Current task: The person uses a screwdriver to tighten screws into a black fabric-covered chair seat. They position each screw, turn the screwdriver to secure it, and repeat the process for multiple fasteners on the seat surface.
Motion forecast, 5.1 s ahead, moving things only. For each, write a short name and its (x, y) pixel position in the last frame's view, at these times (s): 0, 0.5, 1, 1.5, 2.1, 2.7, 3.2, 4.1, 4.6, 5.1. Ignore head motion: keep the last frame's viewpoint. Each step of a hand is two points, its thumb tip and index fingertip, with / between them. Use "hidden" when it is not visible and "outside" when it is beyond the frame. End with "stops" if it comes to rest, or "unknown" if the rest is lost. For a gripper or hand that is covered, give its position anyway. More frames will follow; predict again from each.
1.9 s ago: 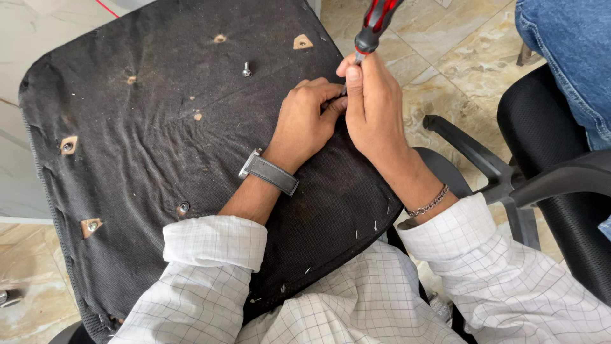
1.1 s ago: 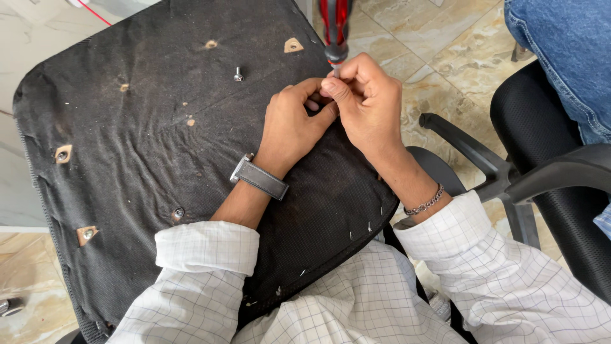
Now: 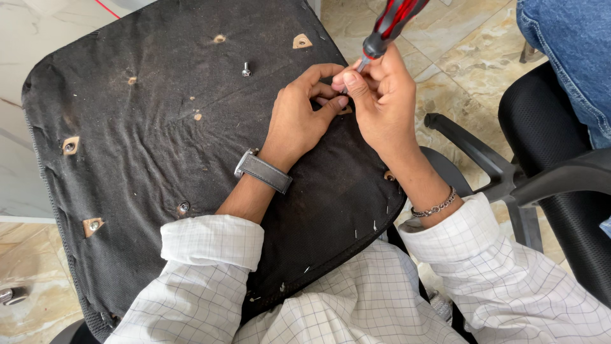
red and gray screwdriver: (377, 41) (365, 28) (366, 30) (375, 30) (365, 33) (365, 35) (350, 37) (361, 41) (380, 43) (354, 38)
left hand: (348, 102)/(342, 71) (348, 101)/(346, 73) (347, 106)/(348, 77) (346, 102)/(343, 94) (352, 104)/(344, 91) (352, 104)/(343, 93) (352, 104)/(341, 95) (350, 101)/(343, 95) stops
right hand: (347, 70)/(353, 64) (350, 66)/(353, 68) (352, 66)/(354, 60) (355, 65)/(356, 52) (346, 66)/(351, 63) (343, 69)/(350, 67) (340, 67)/(357, 57) (351, 71)/(343, 64) (349, 70)/(366, 69) (346, 73)/(337, 62)

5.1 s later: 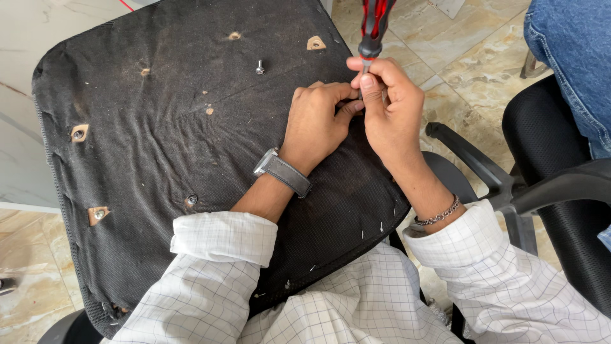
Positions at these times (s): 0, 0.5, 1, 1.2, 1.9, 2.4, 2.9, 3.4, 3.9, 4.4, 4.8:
red and gray screwdriver: (371, 42) (376, 49) (374, 49) (379, 47) (383, 53) (371, 47) (374, 53) (384, 50) (376, 51) (375, 47) (372, 51)
right hand: (362, 76)/(353, 65) (362, 78)/(357, 68) (360, 78)/(355, 73) (363, 72)/(359, 77) (354, 78)/(367, 80) (361, 77)/(352, 73) (360, 77)/(355, 72) (363, 74)/(356, 69) (357, 76)/(367, 81) (366, 71)/(351, 68) (364, 72)/(351, 79)

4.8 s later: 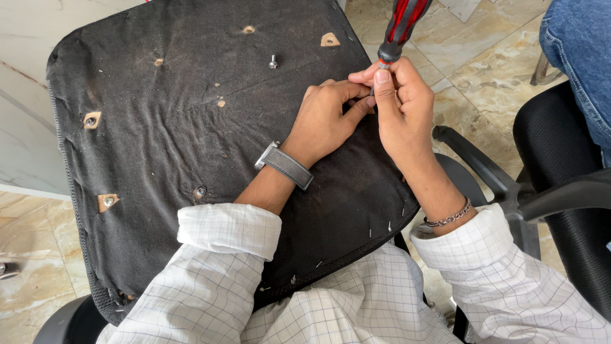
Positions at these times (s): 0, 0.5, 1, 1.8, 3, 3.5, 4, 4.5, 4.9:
red and gray screwdriver: (391, 48) (386, 51) (397, 45) (387, 45) (367, 46) (380, 48) (395, 52) (386, 53) (389, 46)
right hand: (382, 69)/(367, 76) (369, 74)/(376, 76) (387, 69)/(363, 61) (380, 68)/(365, 74) (365, 78)/(356, 73) (364, 80)/(366, 80) (365, 78)/(380, 79) (364, 77)/(376, 77) (373, 73)/(366, 77)

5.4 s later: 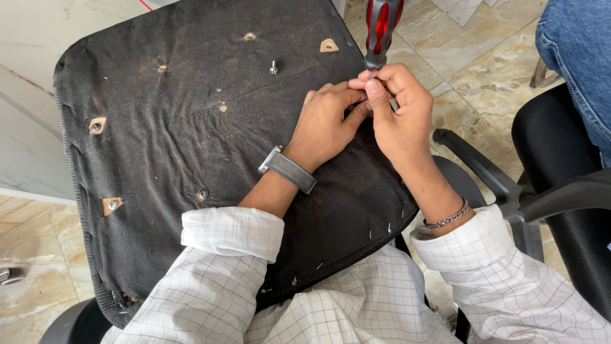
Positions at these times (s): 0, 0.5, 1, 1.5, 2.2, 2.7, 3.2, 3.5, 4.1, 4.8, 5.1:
red and gray screwdriver: (376, 53) (385, 52) (390, 52) (375, 46) (377, 48) (375, 50) (384, 51) (374, 50) stops

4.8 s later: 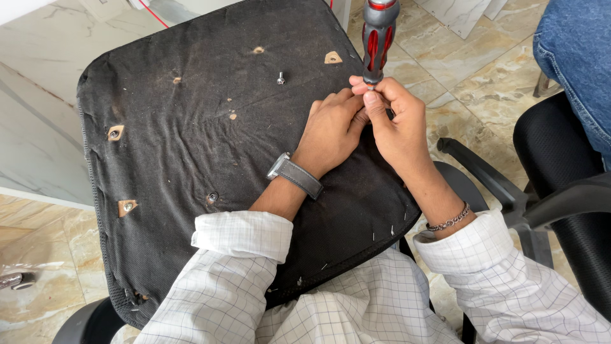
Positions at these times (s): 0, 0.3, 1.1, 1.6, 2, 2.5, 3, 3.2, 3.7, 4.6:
red and gray screwdriver: (374, 62) (376, 62) (368, 58) (375, 61) (353, 63) (376, 63) (379, 70) (371, 64) (376, 69) (352, 61)
right hand: (367, 91)/(359, 92) (365, 91)/(364, 95) (364, 93)/(356, 92) (365, 92)/(369, 100) (356, 97)/(358, 97) (362, 94)/(361, 94) (358, 94)/(363, 93) (363, 94)/(358, 91) (361, 95)/(369, 97) (363, 100)/(360, 94)

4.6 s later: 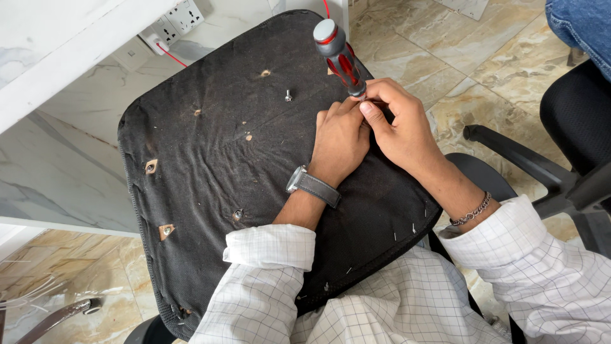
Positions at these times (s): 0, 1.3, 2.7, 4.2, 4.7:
red and gray screwdriver: (347, 70) (359, 73) (377, 67) (391, 60) (418, 70)
short silver screw: (287, 96) (287, 96) hidden hidden (299, 126)
left hand: (366, 121)/(369, 115) (372, 117)/(372, 112) (309, 89)/(312, 86) (292, 120)/(293, 114) (302, 128)/(297, 123)
right hand: (362, 104)/(359, 99) (363, 102)/(361, 99) (366, 99)/(380, 102) (371, 104)/(373, 105) (372, 106)/(371, 107)

